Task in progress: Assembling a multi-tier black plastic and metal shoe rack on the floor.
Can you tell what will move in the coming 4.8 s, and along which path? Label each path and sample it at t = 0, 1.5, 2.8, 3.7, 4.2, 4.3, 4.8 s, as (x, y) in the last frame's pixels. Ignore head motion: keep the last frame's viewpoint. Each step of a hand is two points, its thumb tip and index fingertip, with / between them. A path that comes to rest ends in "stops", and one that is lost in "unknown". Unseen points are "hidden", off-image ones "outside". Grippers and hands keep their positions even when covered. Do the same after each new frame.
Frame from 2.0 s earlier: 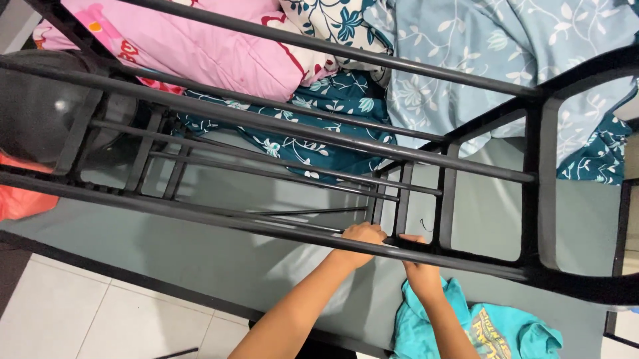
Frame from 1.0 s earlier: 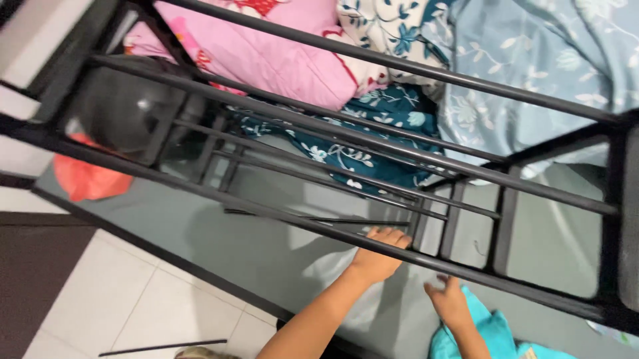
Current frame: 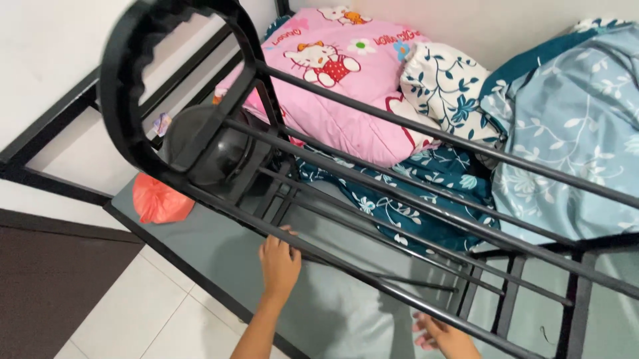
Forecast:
black multi-tier shoe rack: (384, 194) (363, 205) (374, 214) (392, 223) stops
black metal rod: (369, 274) (369, 274) (369, 274) (372, 285) (392, 272) (394, 270) (393, 277)
left hand: (296, 245)/(294, 234) (296, 173)/(287, 161) (295, 206)/(287, 187) (287, 287)/(279, 278) (303, 290)/(305, 285) stops
right hand: (426, 319)/(420, 317) (312, 176)/(302, 163) (352, 242)/(350, 230) (395, 292)/(391, 277) (407, 288)/(402, 273) (408, 289)/(404, 274) (408, 294)/(400, 275)

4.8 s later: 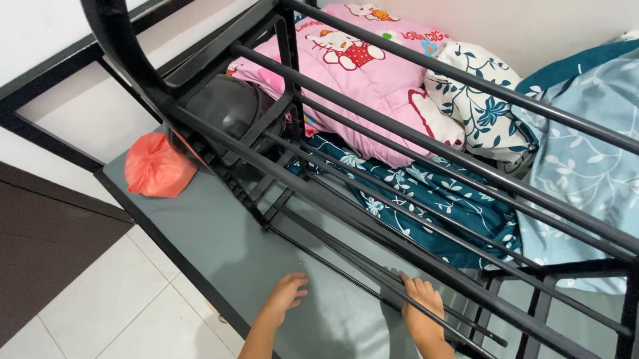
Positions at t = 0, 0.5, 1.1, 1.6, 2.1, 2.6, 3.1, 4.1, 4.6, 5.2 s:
black multi-tier shoe rack: (399, 199) (399, 199) (399, 199) (399, 199) (399, 199) (399, 199) (399, 199) (407, 214) (408, 209) (398, 209)
black metal rod: (394, 276) (384, 275) (331, 310) (339, 321) (374, 322) (409, 318) (400, 310) (390, 309) (397, 308) (389, 301)
left hand: (301, 279)/(303, 275) (293, 279)/(298, 277) (309, 277)/(314, 279) (317, 274)/(322, 278) (305, 253)/(311, 255) (309, 226)/(310, 226) (304, 223)/(306, 223) (219, 185)/(225, 161) (241, 189)/(229, 165) (248, 190)/(224, 160)
right hand: (410, 295)/(404, 274) (392, 288)/(392, 272) (366, 358)/(378, 348) unknown

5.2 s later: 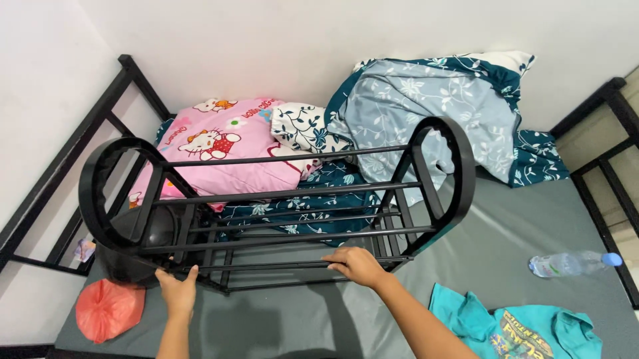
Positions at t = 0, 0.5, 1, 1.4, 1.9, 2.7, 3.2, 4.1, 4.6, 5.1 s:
right hand: (329, 269)/(324, 259) (330, 271)/(324, 260) (337, 269)/(321, 259) (369, 267)/(358, 257) (379, 265)/(359, 249) (380, 264)/(357, 249) (381, 267)/(357, 252) (393, 261)/(388, 257) (398, 264)/(381, 250) (393, 263)/(391, 260)

